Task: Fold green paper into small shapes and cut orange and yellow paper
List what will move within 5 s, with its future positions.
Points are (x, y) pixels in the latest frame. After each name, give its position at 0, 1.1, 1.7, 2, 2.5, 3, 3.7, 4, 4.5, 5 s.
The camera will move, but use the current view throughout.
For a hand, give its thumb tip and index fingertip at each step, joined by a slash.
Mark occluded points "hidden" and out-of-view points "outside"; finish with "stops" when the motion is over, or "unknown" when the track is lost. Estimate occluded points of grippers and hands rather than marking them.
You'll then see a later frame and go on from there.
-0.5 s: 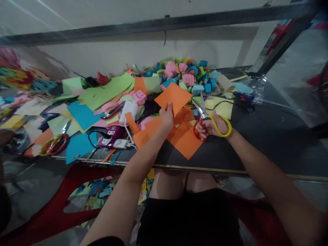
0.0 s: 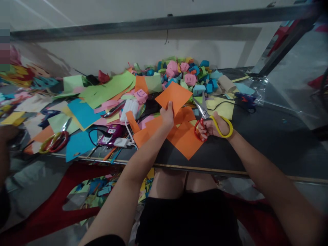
orange paper square: (173, 98) (175, 97) (174, 97) (174, 97) (174, 97) (175, 96) (182, 100) (182, 99) (180, 98) (165, 92)
scissors with yellow and red handles: (208, 120) (208, 120) (208, 120) (208, 120) (208, 120) (208, 120) (209, 120) (209, 119) (208, 119) (214, 116)
left hand: (170, 100)/(169, 99) (171, 101)/(171, 99) (170, 101)/(171, 100) (169, 100)/(171, 100) (170, 101)/(171, 100) (171, 100)/(171, 98) (177, 100)/(176, 102) (177, 100)/(175, 101) (172, 99)/(171, 100) (162, 96)/(161, 94)
right hand: (216, 109)/(204, 129) (213, 112)/(204, 130) (212, 112)/(204, 130) (213, 112)/(204, 130) (211, 113)/(204, 130) (212, 112)/(204, 130) (219, 108)/(203, 129) (222, 107)/(203, 127) (225, 106)/(205, 125) (226, 105)/(208, 121)

